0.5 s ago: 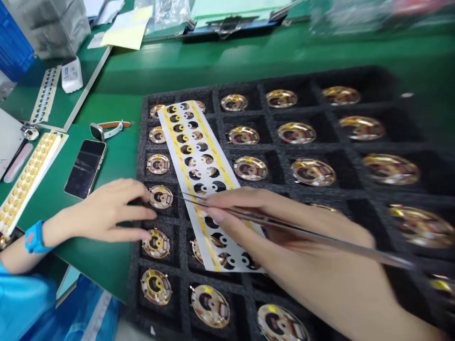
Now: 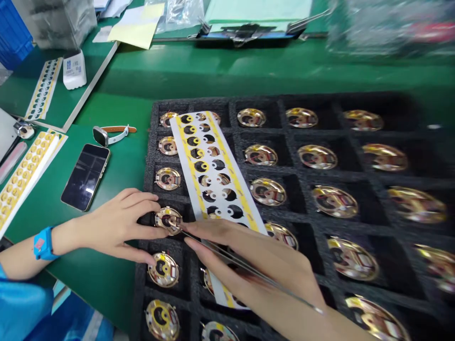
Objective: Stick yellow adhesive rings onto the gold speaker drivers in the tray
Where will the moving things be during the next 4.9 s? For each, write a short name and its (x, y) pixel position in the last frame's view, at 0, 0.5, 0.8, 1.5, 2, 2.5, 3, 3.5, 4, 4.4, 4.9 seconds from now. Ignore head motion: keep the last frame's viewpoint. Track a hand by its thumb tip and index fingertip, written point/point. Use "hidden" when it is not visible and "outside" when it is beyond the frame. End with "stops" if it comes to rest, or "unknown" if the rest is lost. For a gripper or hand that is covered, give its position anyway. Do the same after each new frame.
metal tweezers: (250, 269) (239, 280) (298, 274) (294, 153) (295, 152) (333, 151) (283, 236) (284, 240) (270, 238) (268, 237) (267, 239)
yellow adhesive ring: (197, 153) (197, 153) (197, 153) (197, 153) (197, 153) (216, 170) (169, 223) (171, 221) stops
left hand: (158, 269)/(168, 235) (158, 268)/(170, 234) (158, 269)/(169, 233) (183, 204)/(204, 177) (186, 205)/(205, 179) (185, 202)/(205, 177) (161, 203)/(182, 185) (156, 246)/(156, 237) (159, 245)/(158, 238) (158, 246)/(156, 238) (157, 249)/(158, 238)
right hand: (192, 242)/(180, 233) (206, 254)/(184, 238) (231, 238)/(220, 232) (243, 160)/(235, 157) (241, 160)/(235, 155) (296, 154)/(279, 155) (227, 229)/(223, 222) (211, 221)/(209, 220) (214, 228)/(208, 223) (216, 228)/(214, 226) (213, 231)/(207, 226)

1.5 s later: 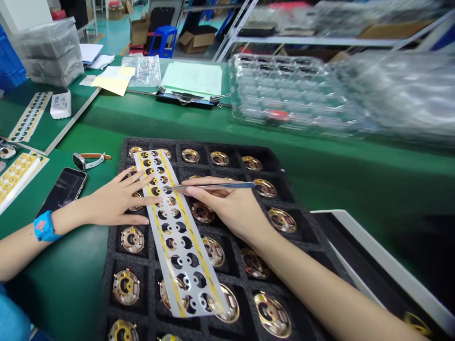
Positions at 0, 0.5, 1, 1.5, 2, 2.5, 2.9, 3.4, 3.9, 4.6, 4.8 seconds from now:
metal tweezers: (210, 187) (210, 186) (219, 188) (204, 246) (205, 249) (196, 248) (196, 247) (195, 249) (195, 246) (199, 252) (202, 256)
yellow adhesive ring: (156, 190) (156, 190) (163, 196) (134, 239) (136, 239) (136, 237) (137, 238) (137, 238) (137, 238) (133, 237) (133, 237)
left hand: (147, 223)/(162, 200) (149, 224)/(163, 202) (148, 222)/(163, 201) (128, 222)/(146, 206) (121, 261)/(123, 254) (124, 261)/(125, 255) (123, 261)/(124, 255) (122, 264)/(125, 255) (124, 268)/(133, 255) (126, 271)/(136, 254) (126, 278)/(142, 256)
right hand: (183, 189)/(180, 186) (181, 189)/(180, 185) (201, 189)/(199, 188) (171, 242)/(172, 237) (163, 237)/(164, 236) (166, 243)/(160, 238) (168, 243)/(164, 240) (166, 246)/(161, 241) (165, 241)/(162, 238) (164, 245)/(158, 240) (162, 247)/(156, 242)

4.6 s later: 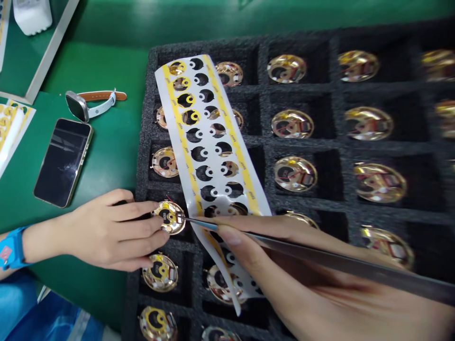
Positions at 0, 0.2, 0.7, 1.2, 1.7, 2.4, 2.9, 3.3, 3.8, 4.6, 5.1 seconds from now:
metal tweezers: (320, 258) (334, 269) hidden hidden hidden (271, 211) (228, 214) (283, 178) (359, 69) (349, 64) (412, 42)
yellow adhesive ring: (190, 117) (190, 117) (190, 117) (190, 117) (190, 117) (190, 117) (190, 117) (190, 117) (190, 117) (190, 117) (230, 94)
left hand: (156, 265)/(166, 236) (156, 275)/(174, 238) (152, 275)/(167, 235) (147, 280)/(165, 233) (152, 286)/(173, 241) (148, 152)/(153, 150) (139, 171)/(150, 166) (144, 179)/(151, 170) (187, 155)/(217, 120) unknown
right hand: (217, 229)/(209, 225) (214, 233)/(207, 229) (291, 250)/(294, 234) (314, 232)/(291, 232) (302, 196)/(281, 203) (204, 192)/(190, 190) (188, 191)/(171, 194) (220, 163)/(212, 172) (279, 84)/(266, 92) (279, 76)/(258, 93) (328, 55)/(289, 78)

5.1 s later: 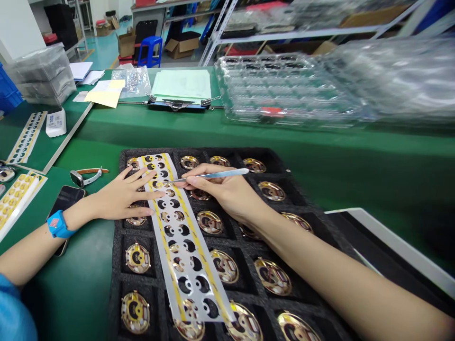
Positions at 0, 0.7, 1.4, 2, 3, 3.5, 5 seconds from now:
metal tweezers: (209, 176) (186, 208) (191, 209) (187, 204) (208, 217) (232, 188) (204, 166)
yellow adhesive ring: (161, 184) (137, 215) (139, 215) (139, 215) (135, 219) stops
left hand: (152, 215)/(167, 194) (127, 229)/(130, 223) (128, 229)/(130, 224) (129, 235)/(135, 228) (131, 250)/(142, 227) (129, 251)/(140, 228) (132, 174)/(123, 177)
right hand: (185, 178)/(185, 178) (157, 206)/(160, 215) (161, 209)/(161, 218) (158, 205)/(161, 215) (168, 207)/(167, 215) (190, 178)/(192, 184) (171, 170)/(172, 170)

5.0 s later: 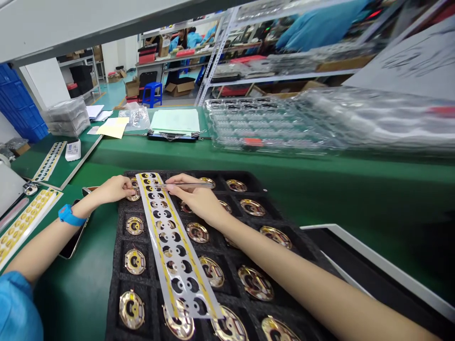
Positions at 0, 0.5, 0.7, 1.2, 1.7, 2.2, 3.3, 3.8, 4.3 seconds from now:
metal tweezers: (189, 185) (178, 185) (179, 185) (185, 183) (212, 247) (212, 264) (209, 278) (200, 278) (203, 282)
gold speaker driver: (133, 194) (143, 213) (143, 215) (143, 215) (132, 259) (130, 266) (139, 271) (141, 276) (142, 277)
yellow adhesive ring: (149, 189) (149, 189) (149, 189) (149, 193) (153, 246) (146, 261) (142, 273) (140, 276) (142, 276)
left hand: (136, 191)/(128, 193) (148, 211)/(157, 208) (148, 211)/(158, 206) (148, 213)/(160, 208) (143, 267)/(146, 247) (140, 257)/(147, 264) (148, 290)/(160, 261) (150, 296)/(161, 270) (151, 297)/(164, 274)
right hand: (164, 186)/(166, 188) (162, 188)/(164, 191) (162, 188)/(163, 191) (172, 183)/(172, 186) (187, 242)/(187, 246) (190, 259)/(186, 260) (181, 274)/(176, 277) (177, 271)/(179, 280) unknown

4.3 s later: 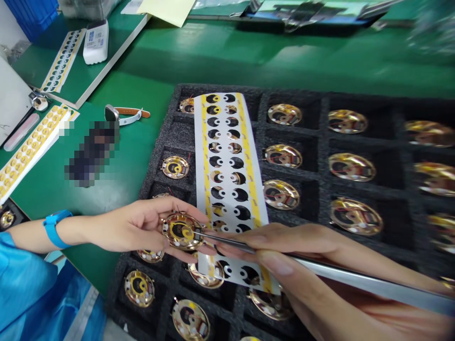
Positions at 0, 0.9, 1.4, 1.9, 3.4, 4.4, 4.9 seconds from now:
metal tweezers: (334, 274) (329, 279) (311, 285) (296, 290) (328, 287) (356, 216) (317, 211)
white and yellow sticker sheet: (228, 185) (228, 185) (228, 185) (228, 185) (228, 185) (266, 192) (232, 196)
gold speaker driver: (182, 230) (182, 228) (175, 228) (173, 237) (135, 171) (190, 125) (182, 129)
gold speaker driver: (188, 105) (188, 105) (188, 105) (188, 105) (188, 105) (188, 105) (179, 100)
yellow adhesive ring: (182, 230) (181, 228) (174, 225) (172, 234) (135, 171) (190, 125) (181, 129)
left hand: (182, 247)/(212, 229) (182, 244)/(209, 226) (185, 239)/(199, 224) (195, 238)/(193, 235) (142, 168)/(150, 160) (187, 125)/(198, 111) (197, 86)/(189, 86)

